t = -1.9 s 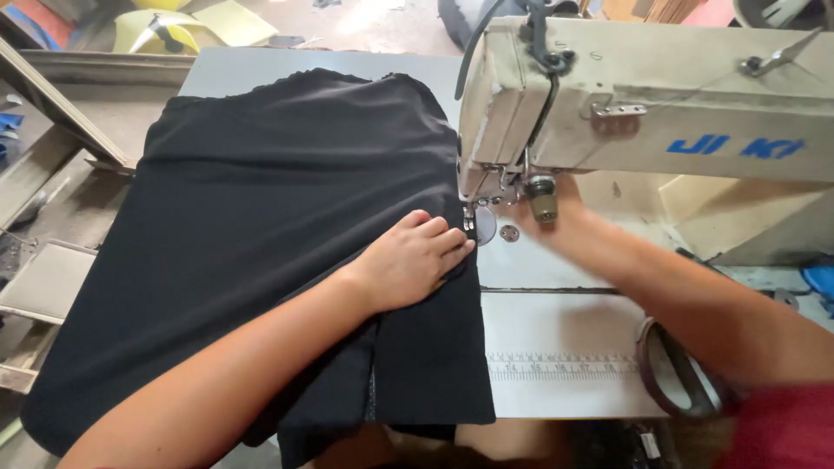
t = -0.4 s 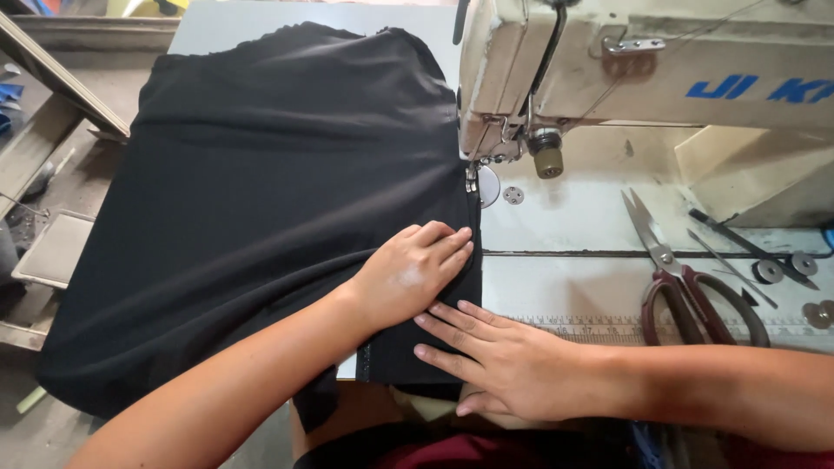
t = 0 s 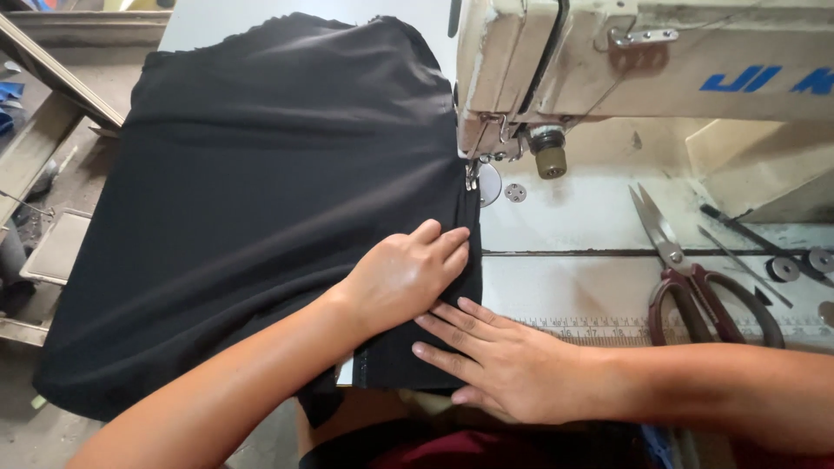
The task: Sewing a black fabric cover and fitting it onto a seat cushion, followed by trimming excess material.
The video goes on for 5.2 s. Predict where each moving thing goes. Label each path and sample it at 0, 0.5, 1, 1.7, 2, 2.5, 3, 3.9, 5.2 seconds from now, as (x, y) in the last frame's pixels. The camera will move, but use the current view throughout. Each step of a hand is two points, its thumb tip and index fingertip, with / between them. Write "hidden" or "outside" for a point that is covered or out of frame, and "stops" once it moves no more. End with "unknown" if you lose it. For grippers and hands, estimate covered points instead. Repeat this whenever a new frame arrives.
black fabric seat cover: (267, 202) (274, 202) (270, 197) (268, 225) (267, 241) (272, 229) (263, 231) (269, 226) (273, 201)
left hand: (447, 267)/(457, 256) (468, 230)/(474, 212) (410, 241)/(405, 237) (359, 348)/(361, 331) (392, 392)/(402, 372) (429, 356)/(399, 323) (373, 302)/(374, 296) (447, 320)/(452, 308) (463, 231)/(467, 227)
right hand: (452, 401)/(415, 350) (439, 346)/(418, 299) (415, 351)/(412, 312) (454, 231)/(453, 235) (433, 297)/(423, 305) (449, 372)/(433, 357) (460, 405)/(430, 367) (471, 423)/(459, 390) (510, 148)/(526, 143)

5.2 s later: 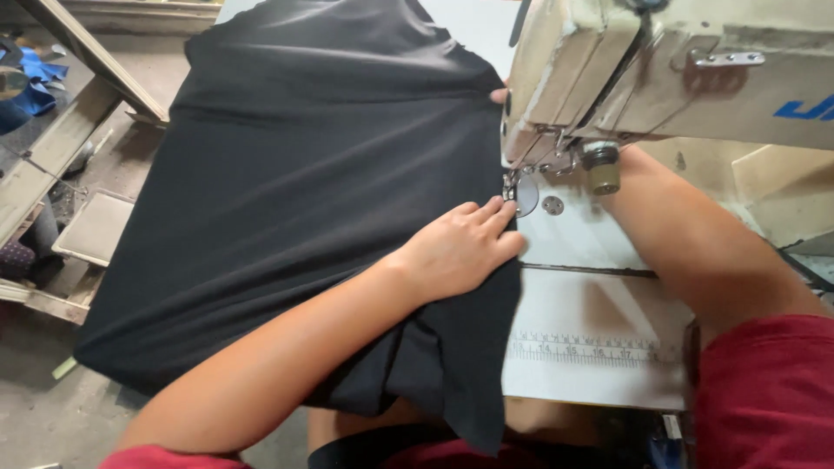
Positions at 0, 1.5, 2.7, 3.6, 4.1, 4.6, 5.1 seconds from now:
black fabric seat cover: (319, 202) (329, 244) (319, 207) (319, 201) (321, 212) (327, 219) (331, 219)
left hand: (507, 246)/(511, 241) (513, 370)/(490, 329) (511, 323)/(521, 294) (514, 255)/(514, 247) (493, 324)/(493, 288) (489, 363)/(490, 355) (528, 372)/(520, 294)
right hand: (563, 165)/(577, 160) (471, 434)/(486, 466) (627, 117)/(583, 127) (591, 116)/(579, 126) (562, 217)/(566, 244) (538, 395)/(512, 362) (543, 421)/(527, 401)

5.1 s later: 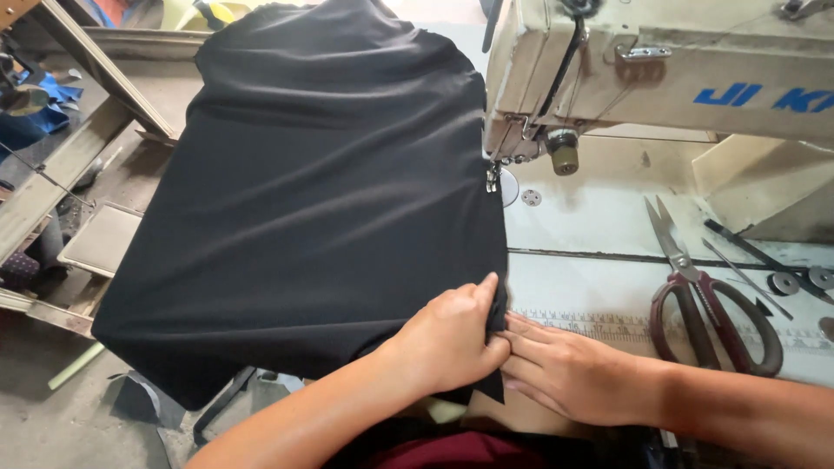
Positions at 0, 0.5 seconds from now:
left hand: (497, 340)/(492, 274) (493, 351)/(497, 307)
right hand: (509, 382)/(496, 367) (548, 138)/(531, 143)

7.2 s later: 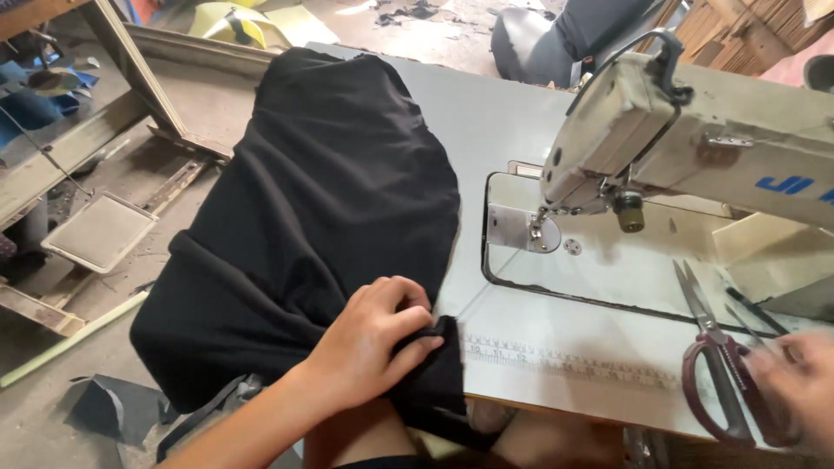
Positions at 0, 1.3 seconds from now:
black fabric seat cover: (319, 234) (302, 242)
left hand: (439, 339)/(422, 331) (469, 345)/(466, 327)
right hand: (753, 354)/(763, 358) (498, 398)/(490, 310)

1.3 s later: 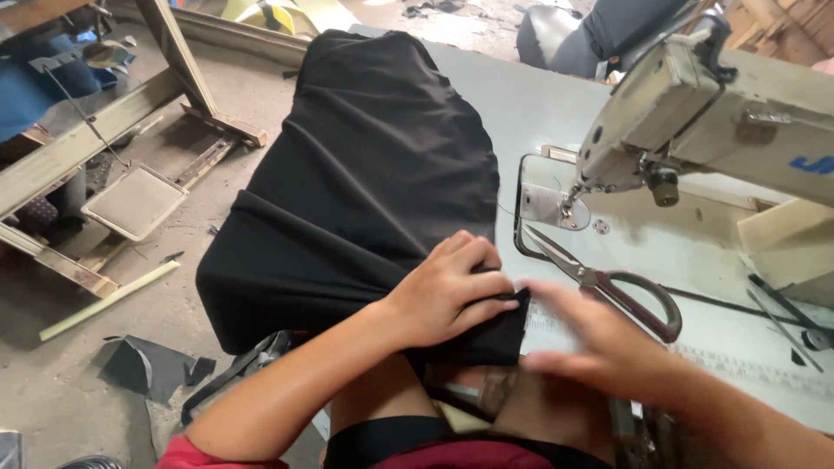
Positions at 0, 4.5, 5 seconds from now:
black fabric seat cover: (365, 202) outside outside
maroon-handled scissors: (593, 280) (77, 233) (312, 76)
right hand: (531, 361)/(526, 283) (58, 274)/(79, 249) (303, 112)/(318, 113)

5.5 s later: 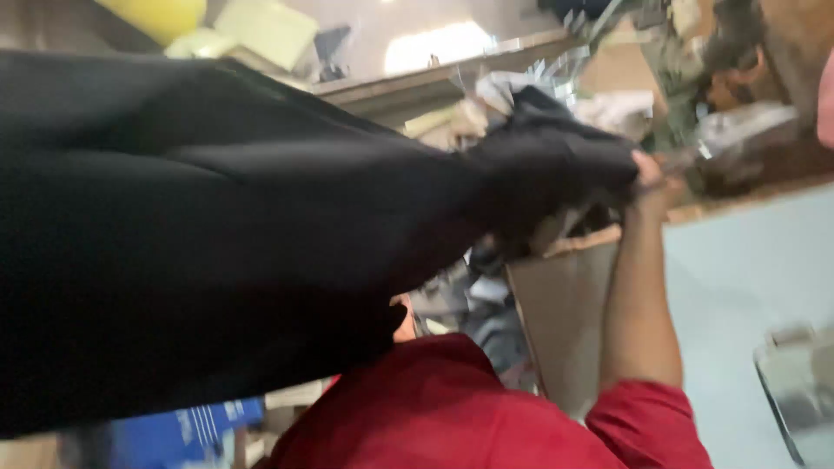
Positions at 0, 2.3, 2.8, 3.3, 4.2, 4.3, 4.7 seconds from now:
black fabric seat cover: (248, 228) outside outside outside outside outside outside
maroon-handled scissors: (662, 176) hidden hidden hidden outside outside outside
left hand: (19, 271)/(10, 225) outside outside outside outside outside outside

